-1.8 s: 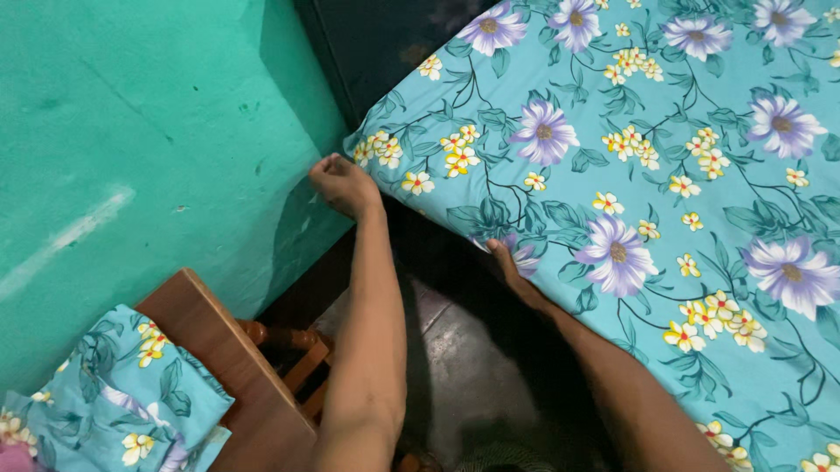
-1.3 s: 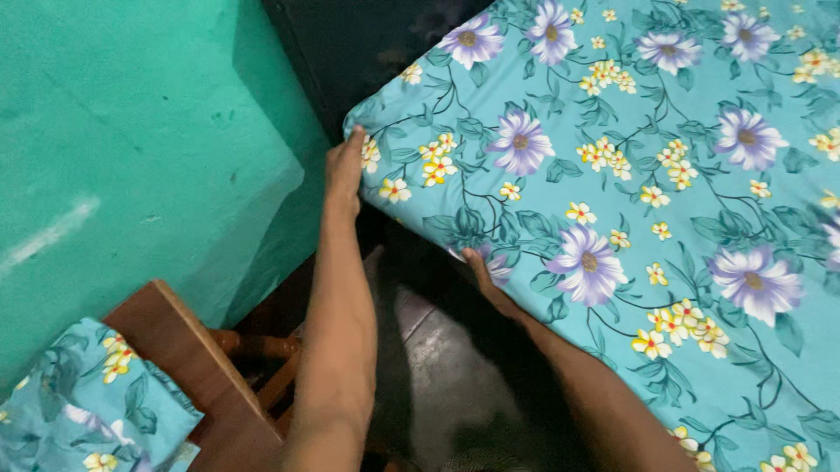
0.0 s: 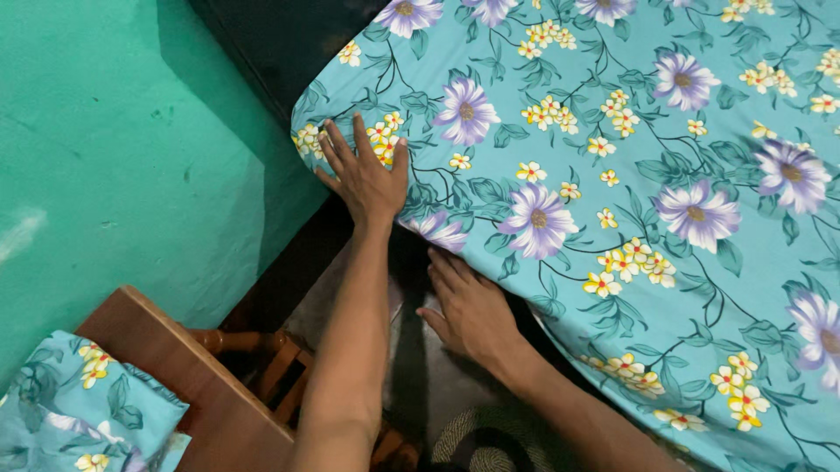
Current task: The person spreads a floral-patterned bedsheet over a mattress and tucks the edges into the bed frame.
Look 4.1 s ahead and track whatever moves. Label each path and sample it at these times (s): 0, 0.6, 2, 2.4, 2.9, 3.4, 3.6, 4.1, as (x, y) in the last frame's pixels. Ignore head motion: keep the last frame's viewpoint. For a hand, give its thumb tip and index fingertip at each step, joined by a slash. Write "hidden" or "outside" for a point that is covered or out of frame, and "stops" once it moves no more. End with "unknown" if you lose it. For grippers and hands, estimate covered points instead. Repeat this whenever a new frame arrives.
large turquoise floral bedsheet: (623, 177) (627, 190) (660, 233) (680, 240) (673, 239) (669, 238) (672, 236) (684, 244)
left hand: (405, 144)/(355, 114) (399, 141)/(354, 112) (461, 258)/(467, 254) (500, 276)/(502, 275) (496, 298)/(484, 298) (506, 275)/(496, 302) (510, 263)/(499, 288) (528, 253)/(496, 299)
right hand: (423, 311)/(434, 260) (522, 299)/(492, 258) (519, 298)/(521, 269) (487, 372)/(487, 351) (535, 329)/(532, 314) (542, 334)/(543, 321) (551, 332)/(548, 315) (552, 317)/(544, 305)

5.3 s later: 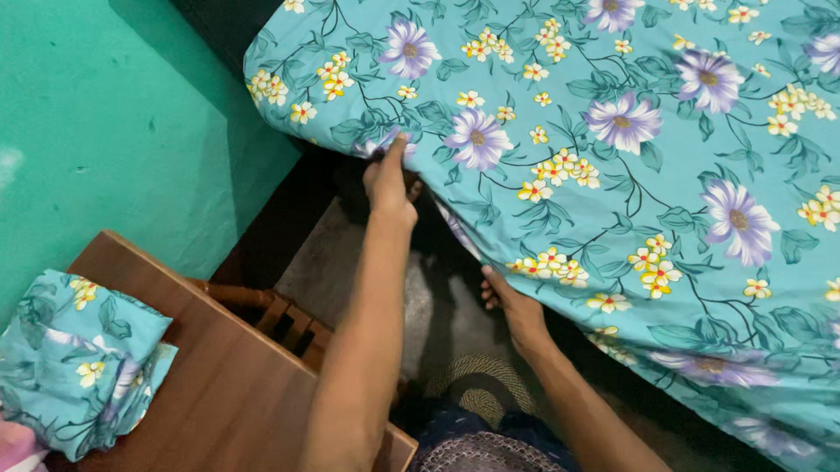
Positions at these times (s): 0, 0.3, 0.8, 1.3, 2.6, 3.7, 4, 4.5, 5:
large turquoise floral bedsheet: (591, 144) (594, 138) (603, 138) (606, 142) (610, 132) (594, 127) (592, 124) (597, 106) (609, 101)
left hand: (403, 136)/(399, 149) (381, 149)/(385, 159) (384, 160)/(394, 160) (368, 165)/(380, 180) (361, 97)/(372, 106) (265, 92)/(287, 113) (280, 113)/(294, 125) (326, 26)/(313, 22) (338, 43)/(314, 6)
right hand: (494, 268)/(491, 272) (521, 269)/(511, 294) (499, 247)/(486, 258) (496, 218)/(468, 227) (527, 212)/(537, 194) (523, 256)/(490, 213) (517, 255)/(495, 212) (511, 252)/(501, 209) (510, 263)/(502, 215)

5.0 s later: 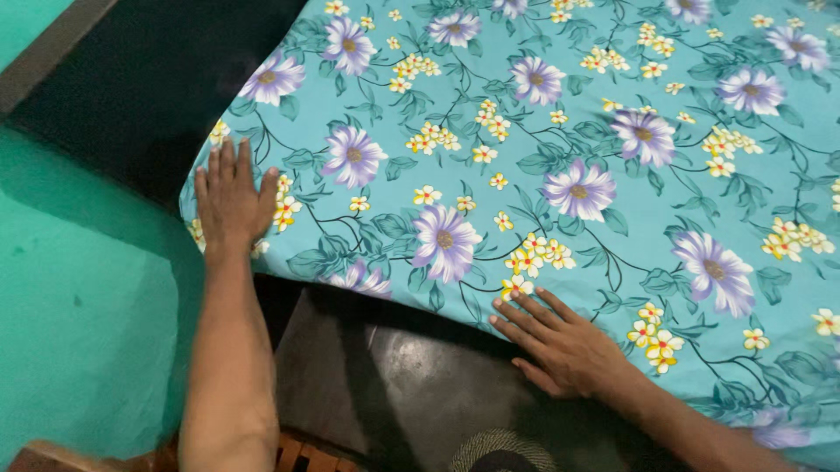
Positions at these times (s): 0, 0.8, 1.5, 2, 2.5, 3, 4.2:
large turquoise floral bedsheet: (564, 177) (639, 177) (657, 175) (632, 238) (630, 244) (640, 201) (697, 151)
left hand: (276, 171)/(243, 139) (436, 240)/(412, 218) (430, 238)/(416, 215) (425, 241)/(409, 220) (433, 243)/(415, 221) (441, 231)/(420, 221) (451, 244)/(423, 226)
right hand: (515, 361)/(494, 314) (531, 361)/(508, 322) (542, 380)/(515, 341) (589, 368)/(580, 311) (604, 377)/(603, 313) (609, 366)/(608, 304) (607, 390)/(609, 317)

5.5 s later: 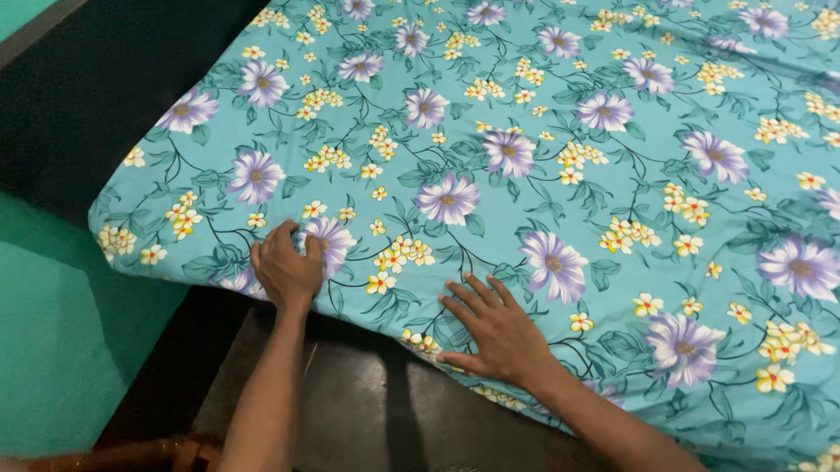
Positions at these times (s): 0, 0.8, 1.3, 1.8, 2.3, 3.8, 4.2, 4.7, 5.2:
large turquoise floral bedsheet: (505, 184) (484, 187) (493, 191) (491, 180) (508, 189) (525, 194) (513, 201) (532, 229) (499, 230)
left hand: (310, 236)/(292, 226) (312, 236)/(293, 228) (338, 240)/(304, 217) (380, 293)/(353, 279) (408, 322)/(408, 315) (441, 323)/(449, 338) (450, 322)/(461, 343) (468, 324)/(455, 335) (466, 319)/(448, 328)
right hand: (439, 358)/(444, 296) (439, 350)/(445, 291) (442, 351)/(446, 293) (436, 337)/(440, 277) (439, 378)/(447, 363) (496, 350)/(486, 348) (483, 365)/(474, 384) (535, 358)/(554, 371) (596, 329)/(619, 344)

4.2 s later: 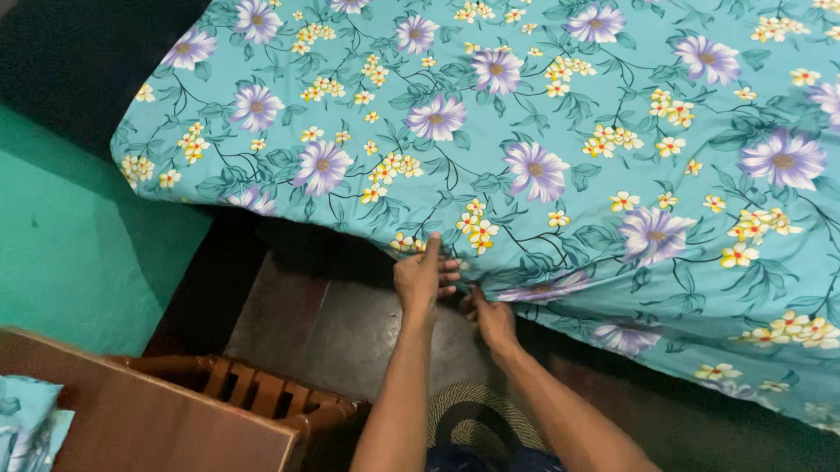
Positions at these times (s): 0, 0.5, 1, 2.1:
large turquoise floral bedsheet: (499, 131) (503, 144) (476, 149) (557, 124)
left hand: (436, 235)/(448, 257) (446, 230)/(436, 241) (447, 228)/(431, 236) (467, 230)/(451, 239)
right hand: (475, 288)/(468, 306) (505, 260)/(524, 274) (563, 235)/(583, 249) (559, 265)/(579, 267)

